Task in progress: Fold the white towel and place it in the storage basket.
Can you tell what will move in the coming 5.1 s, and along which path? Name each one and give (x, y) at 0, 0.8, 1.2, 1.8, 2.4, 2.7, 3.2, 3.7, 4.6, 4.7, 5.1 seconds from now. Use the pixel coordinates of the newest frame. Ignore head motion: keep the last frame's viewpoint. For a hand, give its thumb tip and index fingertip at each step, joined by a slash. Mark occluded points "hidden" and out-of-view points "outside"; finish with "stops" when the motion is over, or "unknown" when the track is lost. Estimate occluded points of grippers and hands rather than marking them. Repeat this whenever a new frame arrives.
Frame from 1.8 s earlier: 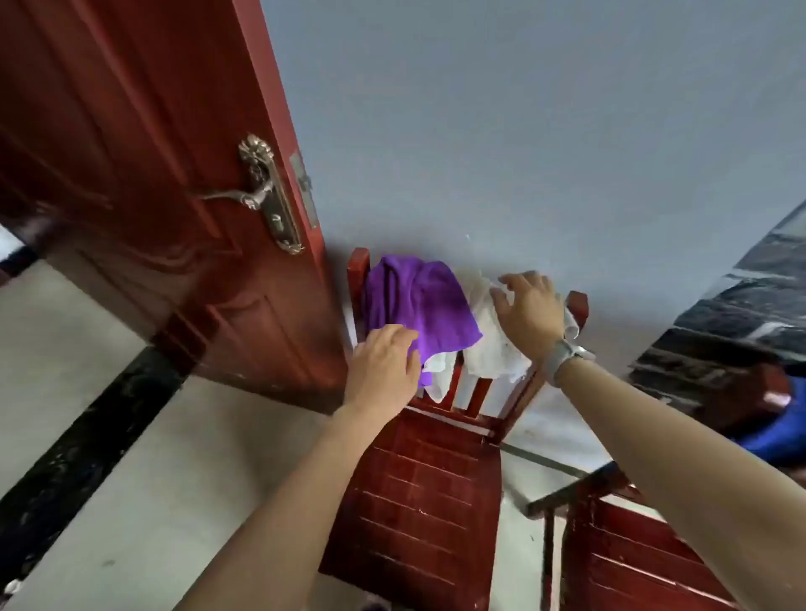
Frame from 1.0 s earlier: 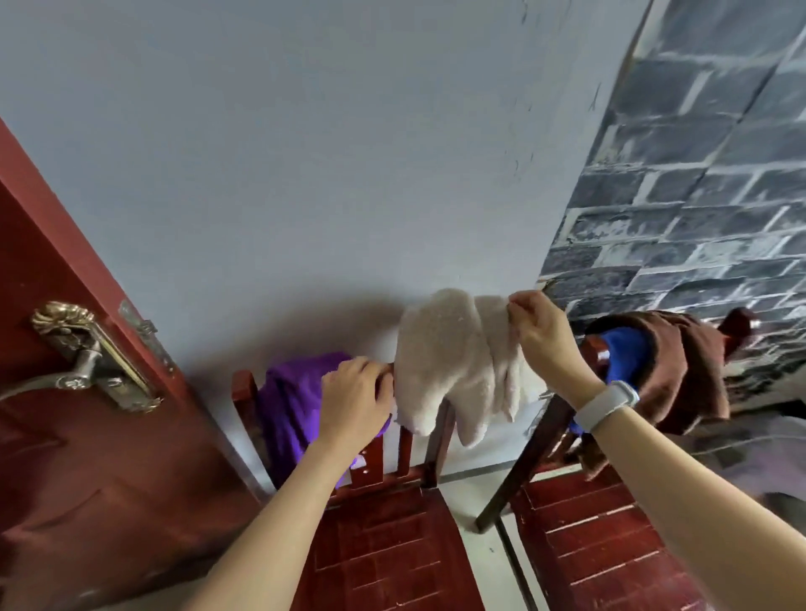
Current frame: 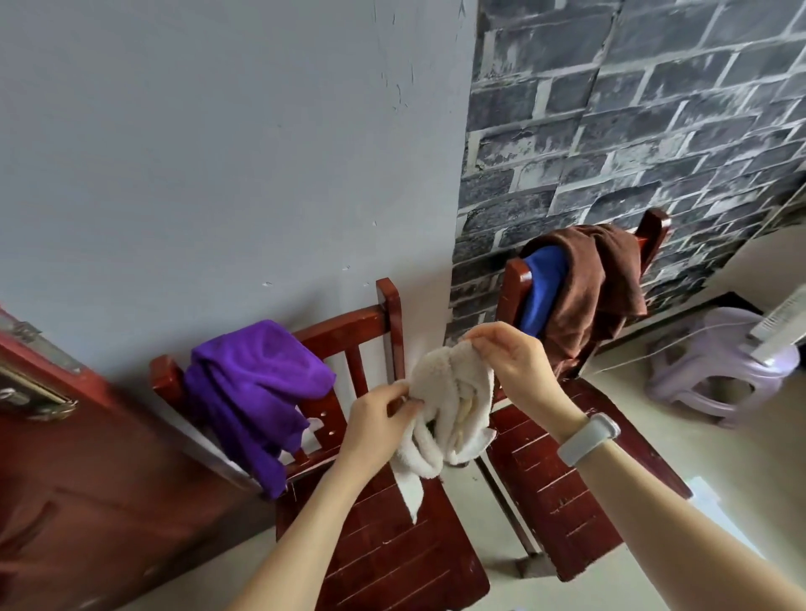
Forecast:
white towel: (447, 409) (406, 444) (428, 449) (418, 514) (426, 455) (428, 498) (416, 492) (412, 540) (363, 490) (360, 500) (377, 542)
left hand: (418, 398)/(423, 387) (385, 424)/(379, 427) (354, 468)/(350, 464) (376, 514)/(359, 522) (342, 466)/(331, 453) (331, 473)/(339, 467) (316, 488)/(315, 461) (328, 583)/(318, 527) (237, 554)/(246, 535) (256, 581)/(263, 561) outside
right hand: (475, 339)/(463, 334) (458, 382)/(450, 381) (521, 374)/(509, 378) (501, 420)/(491, 404) (515, 406)/(518, 401) (521, 453)/(509, 452) (508, 463)/(501, 447) (497, 488)/(492, 481) (463, 466)/(459, 459) (460, 488)/(457, 480) (465, 578)/(456, 579)

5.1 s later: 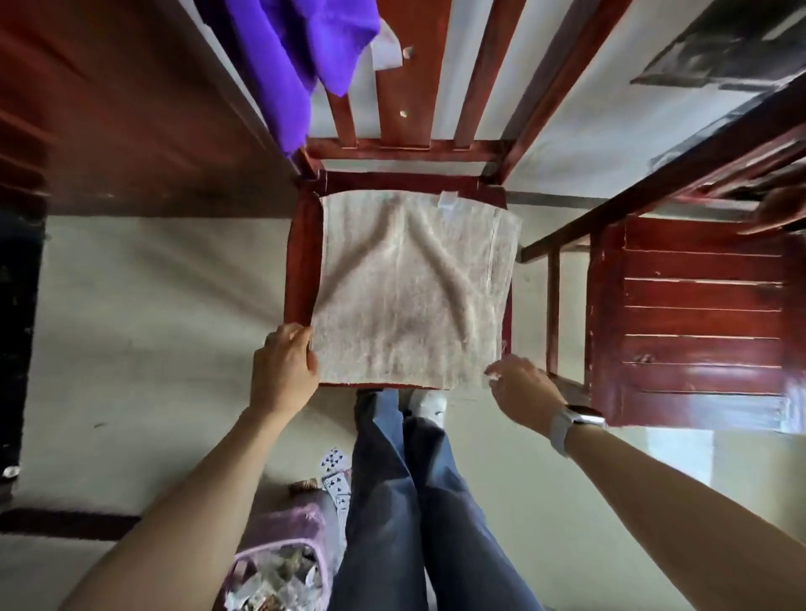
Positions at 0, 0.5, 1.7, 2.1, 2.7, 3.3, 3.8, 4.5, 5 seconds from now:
white towel: (409, 290) (412, 291) (408, 324) (408, 325) (426, 333) (508, 179) (493, 240) (483, 207) (482, 165)
left hand: (305, 355)/(308, 334) (355, 223)/(350, 196) (346, 261)/(346, 263) (346, 263)/(344, 259) (303, 265)/(310, 257) (231, 144)/(235, 129) (138, 72)/(147, 44) (112, 66)/(112, 44) (86, 38)/(70, 11)
right hand: (496, 376)/(482, 370) (487, 230)/(484, 217) (489, 277)/(491, 275) (498, 276)/(502, 273) (595, 275)/(592, 272) outside outside outside outside

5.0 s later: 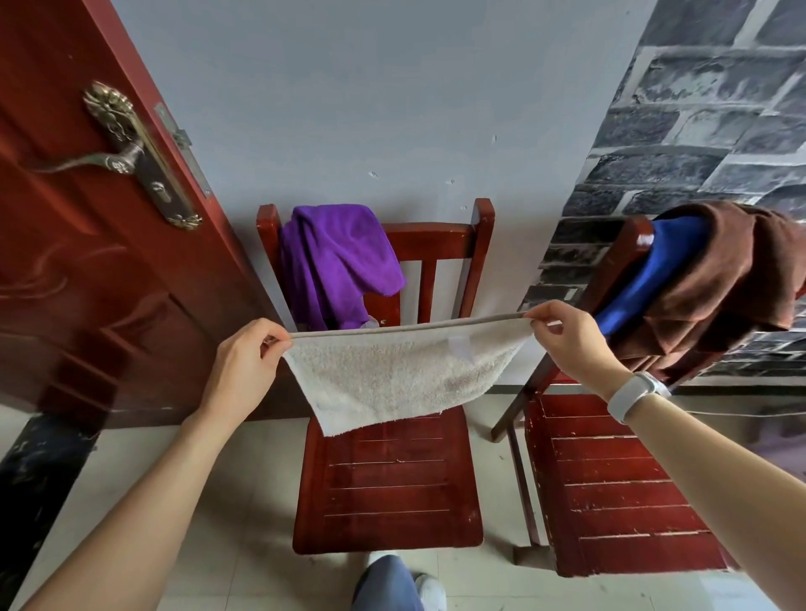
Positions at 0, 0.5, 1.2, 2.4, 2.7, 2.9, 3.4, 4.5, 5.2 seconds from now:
white towel: (401, 372) (402, 384) (386, 353) (394, 485) (393, 456) (386, 409) (385, 378) (391, 463) (376, 458)
left hand: (283, 346)/(285, 342) (286, 359)/(297, 352) (288, 331)/(295, 329) (318, 508)/(322, 509) (315, 444)/(314, 444) (303, 394)/(302, 398) (300, 410)/(303, 412) (325, 525)/(325, 528) (320, 524)/(322, 532)
right hand: (534, 321)/(524, 315) (526, 330)/(518, 328) (496, 312)/(488, 312) (479, 493)/(474, 491) (478, 424)/(473, 420) (481, 378)/(475, 376) (491, 387)/(480, 382) (363, 482)/(353, 481) (324, 465)/(320, 467)

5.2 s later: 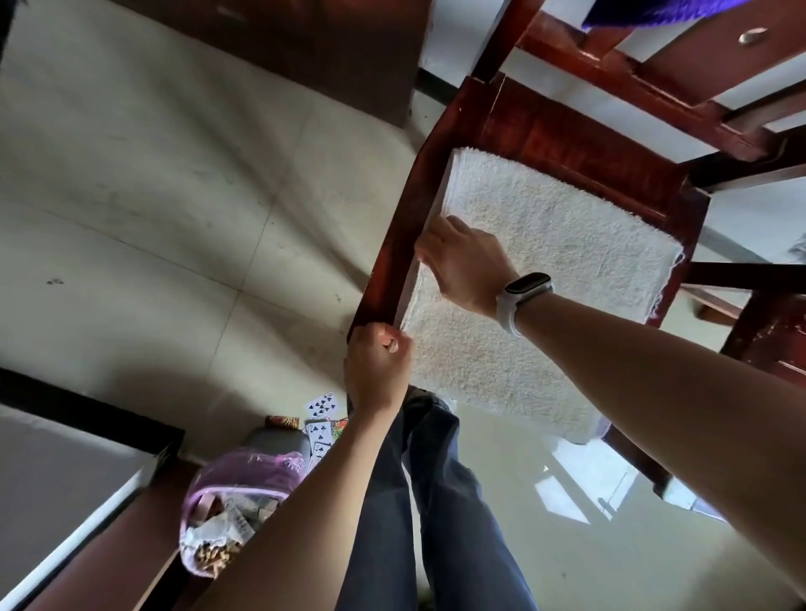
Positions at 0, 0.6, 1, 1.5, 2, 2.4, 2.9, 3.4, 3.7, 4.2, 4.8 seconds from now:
white towel: (535, 283) (525, 289) (523, 292) (508, 298) (511, 294) (503, 294) (498, 301) (511, 302) (598, 254) (552, 289) (536, 288)
left hand: (398, 331)/(396, 339) (388, 327)/(383, 330) (382, 336)/(379, 344) (366, 336)/(360, 339) (393, 275)/(385, 256) (407, 216)/(400, 217) (438, 188)/(465, 131) (467, 146)/(456, 126) (558, 77)/(562, 56) (414, 277)/(428, 270) (409, 295)/(424, 271)
right hand: (435, 248)/(422, 245) (422, 246)/(400, 233) (429, 258)/(408, 242) (441, 210)/(418, 189) (540, 203)/(545, 161) (629, 260)/(644, 233) (633, 244)/(644, 225) (683, 240)/(686, 241) outside (653, 393)/(653, 385) (609, 407)/(605, 401)

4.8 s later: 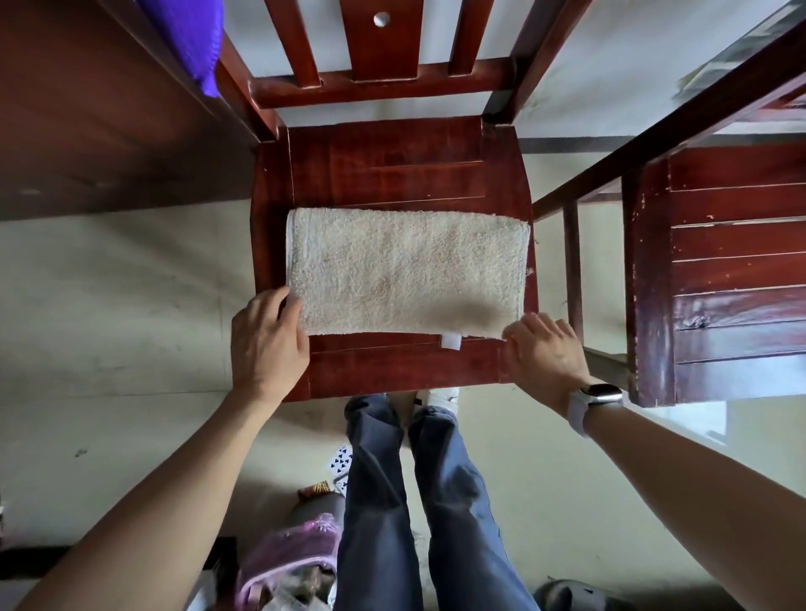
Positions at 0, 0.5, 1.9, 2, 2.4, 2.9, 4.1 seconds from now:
white towel: (405, 273) (405, 271) (405, 273) (403, 272) (362, 271) (339, 271) (331, 271)
left hand: (288, 333)/(295, 307) (376, 249)/(374, 212) (365, 287)/(361, 250) (364, 288)/(360, 251) (320, 279)/(327, 265) (303, 303)/(297, 285) (279, 279)/(262, 236)
right hand: (516, 344)/(514, 341) (422, 258)/(415, 222) (508, 276)/(505, 288) (507, 275)/(503, 286) (392, 253)/(406, 252) (338, 212)/(337, 188) (334, 270)/(326, 239)

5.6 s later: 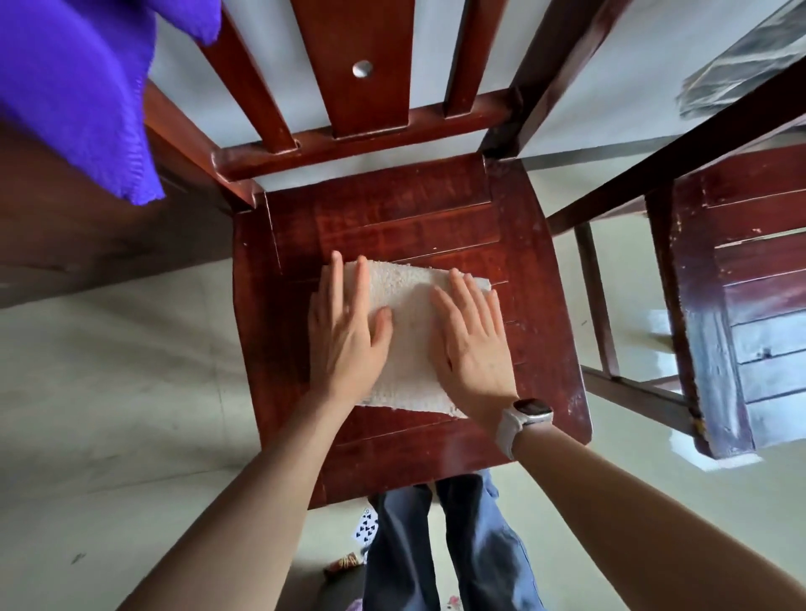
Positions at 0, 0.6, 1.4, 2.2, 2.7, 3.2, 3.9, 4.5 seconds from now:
white towel: (405, 338) (420, 358) hidden hidden hidden outside outside hidden
left hand: (383, 308)/(360, 261) (349, 306)/(351, 289) unknown
right hand: (438, 325)/(436, 284) (478, 333)/(476, 341) unknown

